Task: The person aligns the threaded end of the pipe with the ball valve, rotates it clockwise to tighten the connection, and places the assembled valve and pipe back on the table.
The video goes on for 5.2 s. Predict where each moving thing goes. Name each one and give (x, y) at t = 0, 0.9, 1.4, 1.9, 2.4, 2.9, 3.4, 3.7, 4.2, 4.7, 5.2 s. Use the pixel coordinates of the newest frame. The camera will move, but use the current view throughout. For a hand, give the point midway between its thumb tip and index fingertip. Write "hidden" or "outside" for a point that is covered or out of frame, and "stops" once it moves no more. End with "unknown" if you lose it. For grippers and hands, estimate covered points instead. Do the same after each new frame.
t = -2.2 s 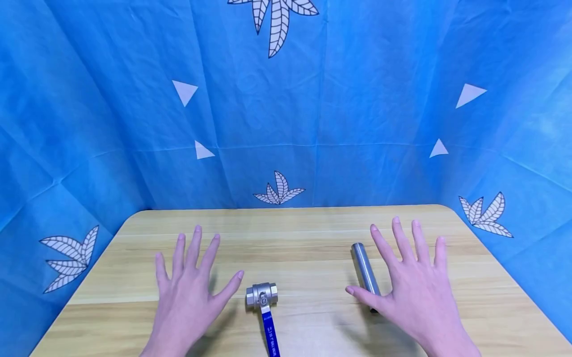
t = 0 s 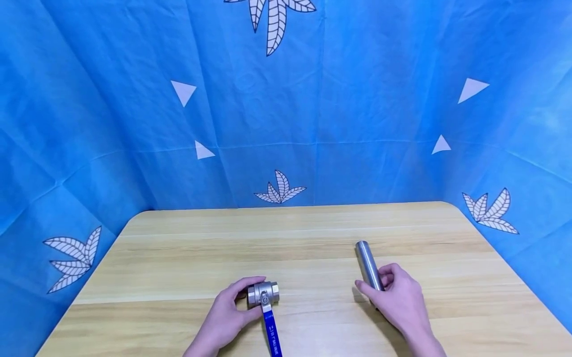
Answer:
steel ball valve with blue handle: (265, 297) (265, 297) (262, 296) (247, 282) (245, 275) (249, 276) (252, 278) (257, 280) (268, 285) stops
threaded steel pipe: (371, 274) (370, 274) (372, 270) (366, 256) (356, 257) (353, 264) (353, 263) (352, 263) (332, 271) (331, 271) (328, 273)
left hand: (262, 297) (261, 297) (259, 296) (246, 278) (244, 271) (249, 268) (253, 271) (256, 273) (268, 278) stops
right hand: (363, 280) (368, 295) (369, 288) (365, 272) (367, 267) (367, 263) (369, 258) (367, 259) (348, 266) (347, 267) (343, 268)

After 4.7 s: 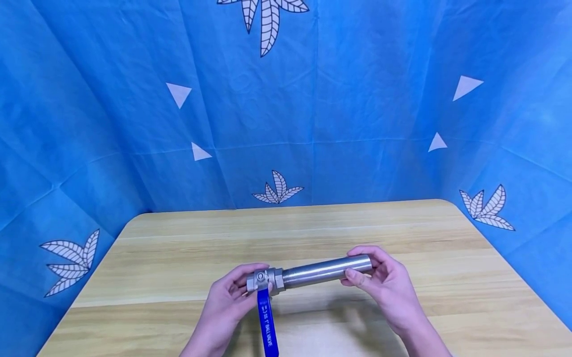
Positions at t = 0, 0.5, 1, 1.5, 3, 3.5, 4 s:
steel ball valve with blue handle: (264, 285) (261, 286) (265, 288) (264, 288) (255, 277) (260, 277) (266, 270)
threaded steel pipe: (326, 271) (323, 272) (325, 275) (322, 277) (314, 270) (319, 269) (322, 261)
left hand: (266, 276) (265, 278) (267, 281) (266, 280) (254, 268) (258, 267) (262, 262)

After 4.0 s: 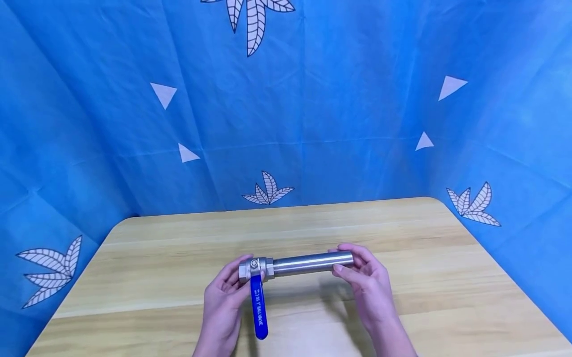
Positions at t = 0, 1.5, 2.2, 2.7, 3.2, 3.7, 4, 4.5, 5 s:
steel ball valve with blue handle: (256, 273) (250, 274) (250, 274) (244, 274) (249, 277) (246, 279) (247, 278) (244, 276) (244, 274)
right hand: (332, 258) (330, 260) (327, 252) (324, 264) (325, 260) (323, 271) (323, 265) stops

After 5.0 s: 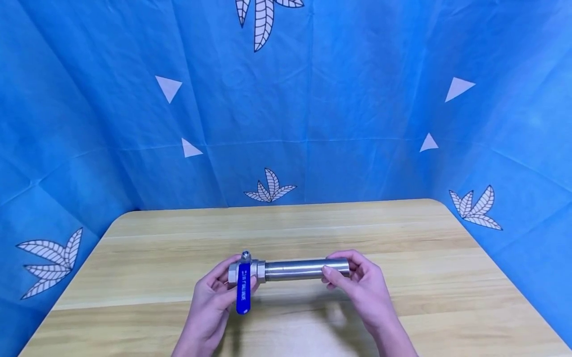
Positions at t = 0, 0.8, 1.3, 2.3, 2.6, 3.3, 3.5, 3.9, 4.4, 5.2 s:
right hand: (322, 267) (321, 266) (321, 279) (318, 280) (319, 285) (321, 276) (321, 275) (321, 275) (321, 273) (317, 280)

